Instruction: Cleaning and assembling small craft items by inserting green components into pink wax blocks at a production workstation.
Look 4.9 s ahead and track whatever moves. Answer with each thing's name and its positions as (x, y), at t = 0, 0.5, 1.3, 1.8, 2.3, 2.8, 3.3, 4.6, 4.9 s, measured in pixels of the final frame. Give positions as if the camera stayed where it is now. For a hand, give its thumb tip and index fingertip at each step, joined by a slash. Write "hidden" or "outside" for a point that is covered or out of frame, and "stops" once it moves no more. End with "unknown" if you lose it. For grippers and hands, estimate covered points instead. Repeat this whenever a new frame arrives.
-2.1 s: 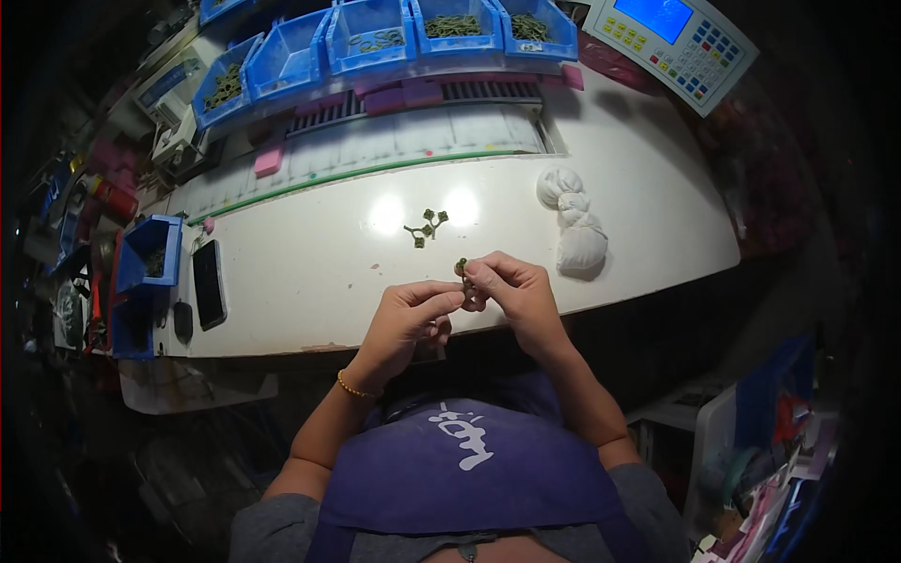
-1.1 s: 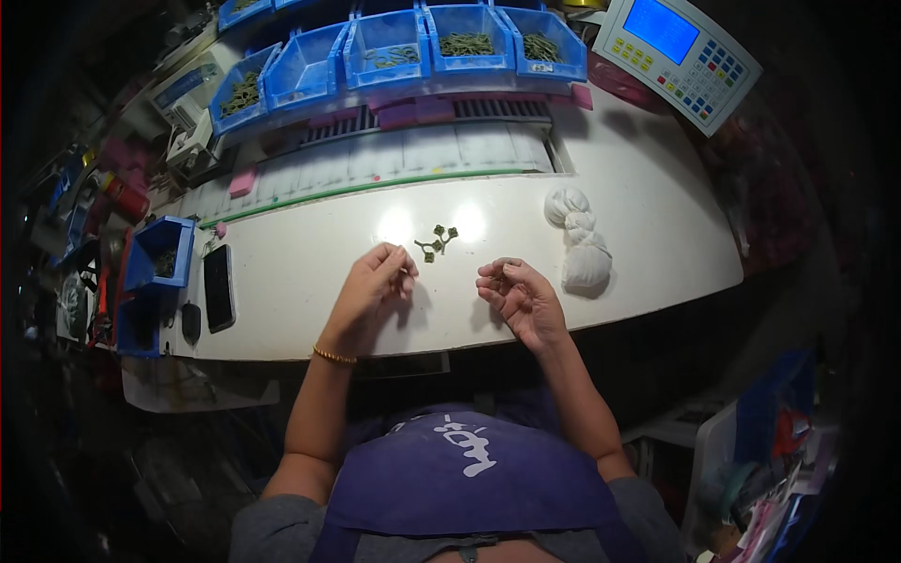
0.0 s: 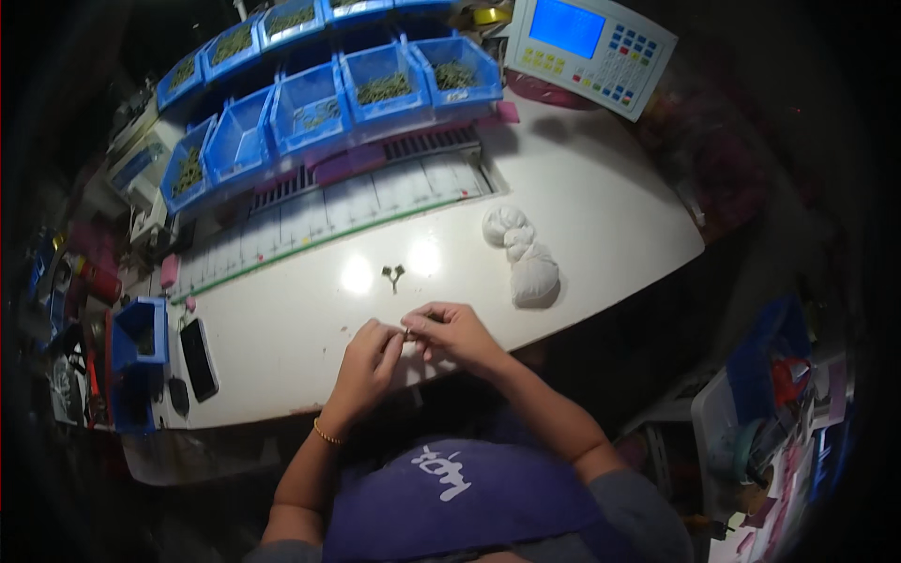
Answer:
white cloth powder pouch: (525, 258) (525, 258) (525, 258) (525, 258) (525, 258) (525, 258) (525, 258) (558, 222) (622, 191)
bunch of small green wax pieces: hidden (444, 322) (456, 304) (434, 310) (431, 324) (435, 325) (374, 302) hidden hidden
green Y-shaped wax sprig: (394, 276) (394, 276) (397, 270) (418, 300) (417, 320) hidden hidden hidden hidden
white workbench drawer: hidden hidden hidden hidden hidden hidden (362, 412) (324, 428) (339, 423)
left hand: (398, 339)/(399, 340) (413, 338)/(410, 341) (391, 286)/(387, 286) (411, 305)/(396, 308) (410, 328)/(406, 331) (413, 341)/(408, 343) (371, 413)/(367, 417) (343, 428)/(332, 434) (358, 367)/(347, 380)
right hand: (409, 318)/(403, 325) (418, 325)/(413, 327) (460, 286)/(441, 287) (429, 290)/(416, 298) (423, 303)/(416, 312) (419, 337)/(420, 336) (366, 309)/(366, 314) (569, 241)/(554, 217) (542, 167)/(549, 150)

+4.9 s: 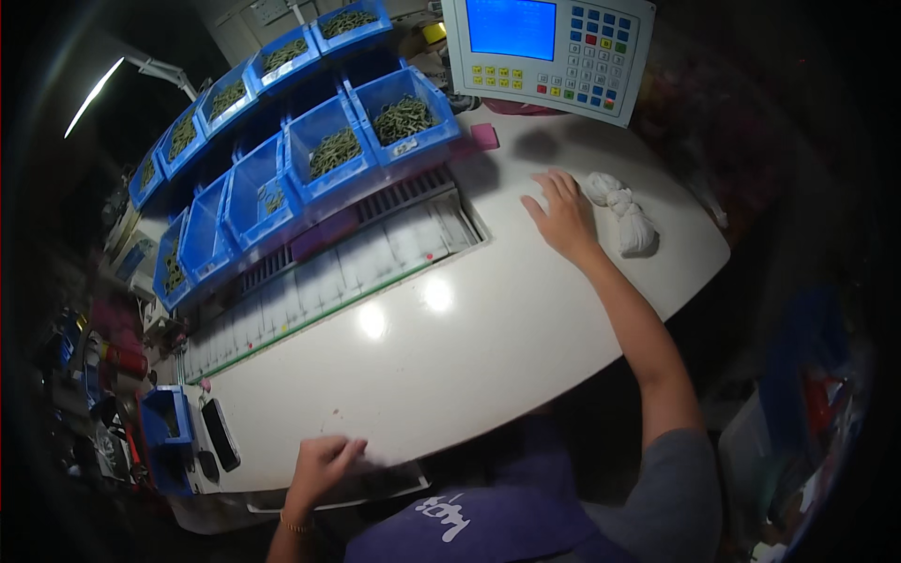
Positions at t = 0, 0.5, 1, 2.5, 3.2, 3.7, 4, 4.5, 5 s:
white cloth powder pouch: (624, 214) (624, 214) (624, 214) (624, 214) (630, 194) (526, 300) (545, 309) stops
pink mold block with yellow cavity: (483, 138) (493, 143) (503, 148) (428, 295) (431, 300) (431, 300) (429, 314) (401, 429) (389, 417)
pink mold block with blue cavity: hidden hidden hidden (411, 327) (414, 321) (413, 318) (367, 335) (357, 344) (357, 344)
left hand: (358, 443)/(351, 454) (404, 195)/(395, 169) (459, 190)/(448, 169) (254, 271)/(247, 265) (340, 420)/(333, 400) (439, 339)/(404, 291) (395, 362)/(364, 322) (414, 442)/(394, 413) (399, 443)/(372, 409)
right hand: (531, 202)/(535, 180) (455, 149)/(459, 118) (454, 181)/(459, 168) (404, 326)/(404, 305) (631, 199)/(644, 179) (491, 316)/(474, 254) (438, 339)/(413, 277) (401, 439)/(399, 399) (428, 384)/(413, 374)

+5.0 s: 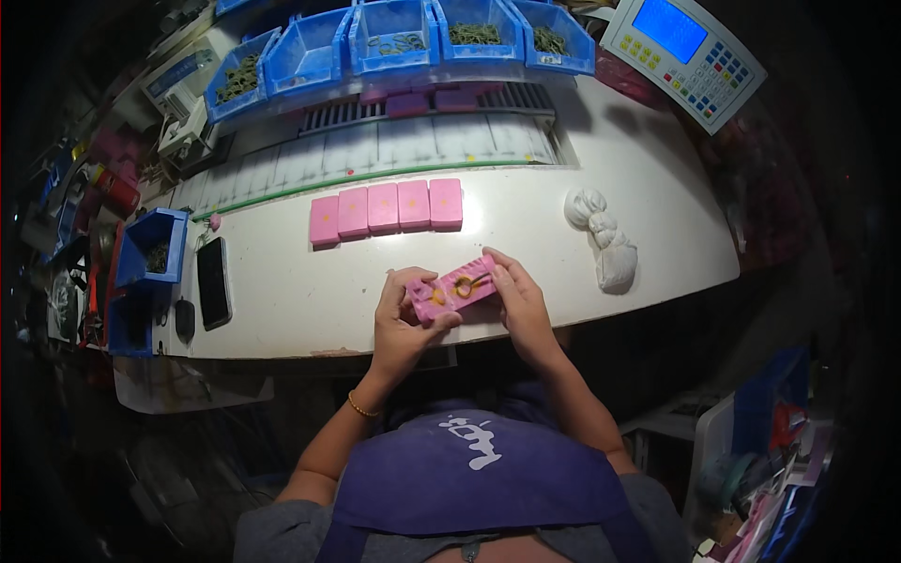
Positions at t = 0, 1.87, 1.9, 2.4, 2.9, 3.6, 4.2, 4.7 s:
white cloth powder pouch: (605, 241) (449, 301) (452, 290) (446, 338) (597, 240) stops
pink mold block with yellow cavity: (455, 289) (430, 334) (432, 334) (418, 286) (442, 307) (306, 275) (273, 153) (404, 235)
green wax ring with stem: (466, 286) (492, 246) (492, 246) (492, 246) (492, 246) (499, 250) (495, 250) hidden
left hand: (460, 319)/(435, 277) (406, 262)/(447, 270) (405, 264)/(449, 273) (388, 255)/(428, 262) (440, 297)/(442, 296) (332, 291)/(323, 264) (293, 153)/(285, 152) (393, 246)/(391, 220)
right hand: (499, 267)/(478, 256) (482, 331)/(450, 311) (481, 328)/(449, 306) (489, 374)/(446, 352) (447, 309)/(443, 290) (521, 252)/(516, 237) (515, 259)/(515, 246) (416, 253)/(409, 204)

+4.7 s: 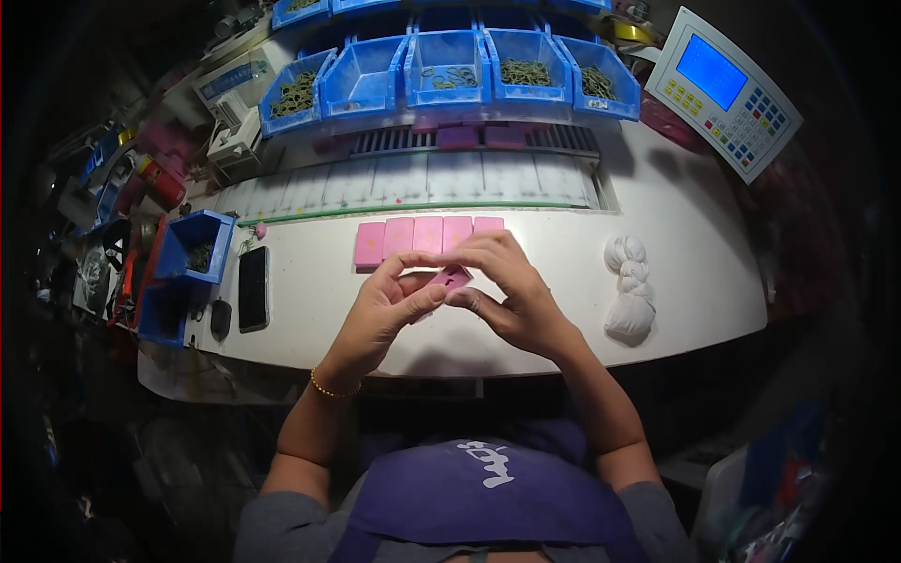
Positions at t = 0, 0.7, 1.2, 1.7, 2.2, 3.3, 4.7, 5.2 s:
pink mold block with yellow cavity: (449, 281) (469, 319) (477, 324) (357, 307) (395, 176) (252, 214) stops
green wax ring with stem: hidden hidden hidden (523, 289) (528, 292) (454, 313) (467, 326) (459, 326)
left hand: (435, 283)/(435, 256) (455, 327)/(455, 313) (457, 331)/(452, 319) (368, 314)/(351, 298) (402, 168)/(378, 163) (465, 326)/(470, 328) (479, 340)/(480, 341) (468, 332)/(461, 336)
right hand: (457, 292)/(455, 246) (469, 321)/(486, 296) (476, 330)/(498, 291) (552, 299)/(554, 279) (548, 302)/(553, 301) (483, 341)/(486, 330) (487, 342)/(488, 344) (452, 397)/(462, 394)

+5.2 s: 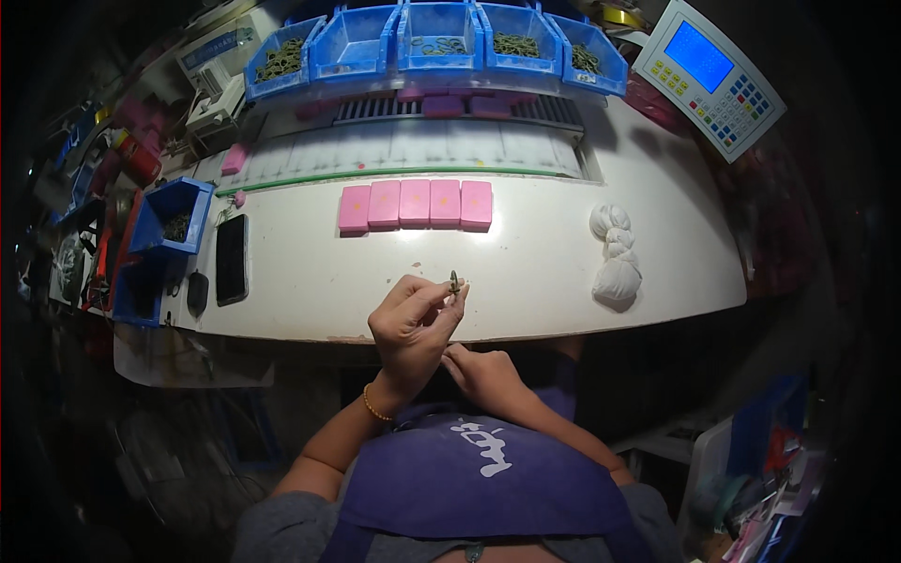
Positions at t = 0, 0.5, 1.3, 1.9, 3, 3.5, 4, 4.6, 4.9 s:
pink mold block with blue cavity: (476, 204) (476, 204) (476, 204) (476, 204) (502, 220) (520, 227) (510, 273) (440, 291) (464, 324)
green wax ring with stem: (453, 283) (456, 283) (458, 285) (457, 278) (587, 65) hidden hidden hidden hidden
left hand: (461, 291)/(454, 295) (466, 293)/(457, 297) (457, 296)/(456, 287) (460, 295)/(458, 292) (506, 243)/(489, 195) (519, 262)/(510, 218) (497, 297)/(484, 253) (404, 231)/(456, 254) (431, 248)/(469, 271)
right hand: (441, 364)/(450, 362) (463, 356)/(471, 355) (477, 305)/(479, 277) (472, 302)/(471, 278) (589, 65)/(595, 69) (538, 225)/(511, 215) (537, 267)/(504, 260) (483, 309)/(497, 257) (468, 304)/(447, 260)

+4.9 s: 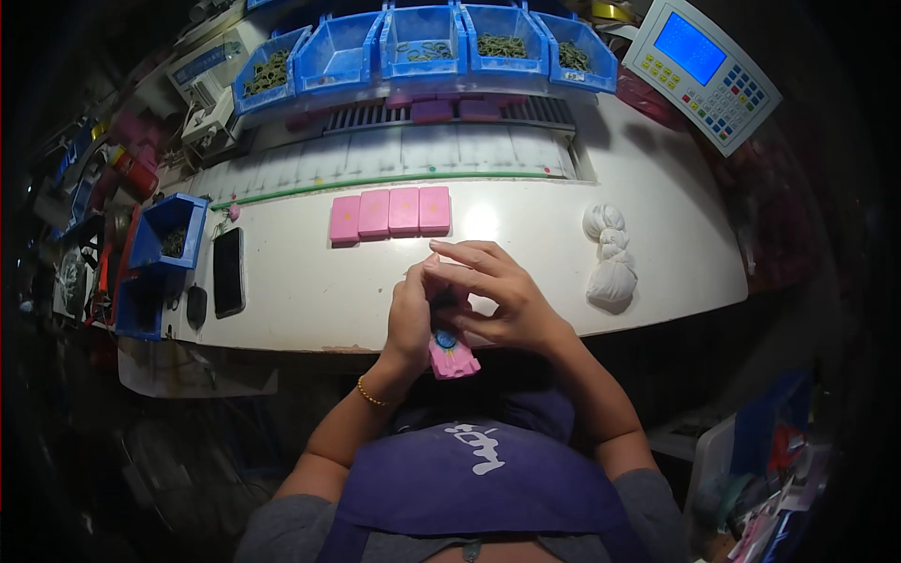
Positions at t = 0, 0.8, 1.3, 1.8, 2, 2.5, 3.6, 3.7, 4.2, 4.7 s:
white cloth powder pouch: (610, 258) (610, 258) (610, 258) (610, 258) (610, 258) (610, 258) (481, 280) (492, 256) (451, 332) (478, 329)
pink mold block with blue cavity: (448, 332) (456, 333) (464, 333) (492, 330) (487, 311) (475, 305) (459, 321) (465, 313) (439, 280) (441, 295)
dark green wax ring with stem: (426, 290) (458, 313) (468, 315) (493, 308) (495, 304) (489, 293) (524, 241) stops
left hand: (418, 256)/(457, 278) (460, 268)/(478, 308) (463, 267)/(478, 279) (502, 336)/(510, 320) (491, 330)/(494, 312) (477, 315)/(483, 298) (471, 307)/(472, 285) (471, 301)/(475, 274) (417, 241)/(448, 256) (415, 249)/(447, 259)
right hand: (456, 311)/(431, 269) (476, 319)/(474, 311) (482, 289)/(477, 289) (495, 262)/(484, 268) (502, 256)/(499, 257) (504, 259)/(495, 259) (499, 318)/(476, 285) (507, 298)/(488, 258) (469, 380)/(438, 352) (518, 368)/(485, 339)

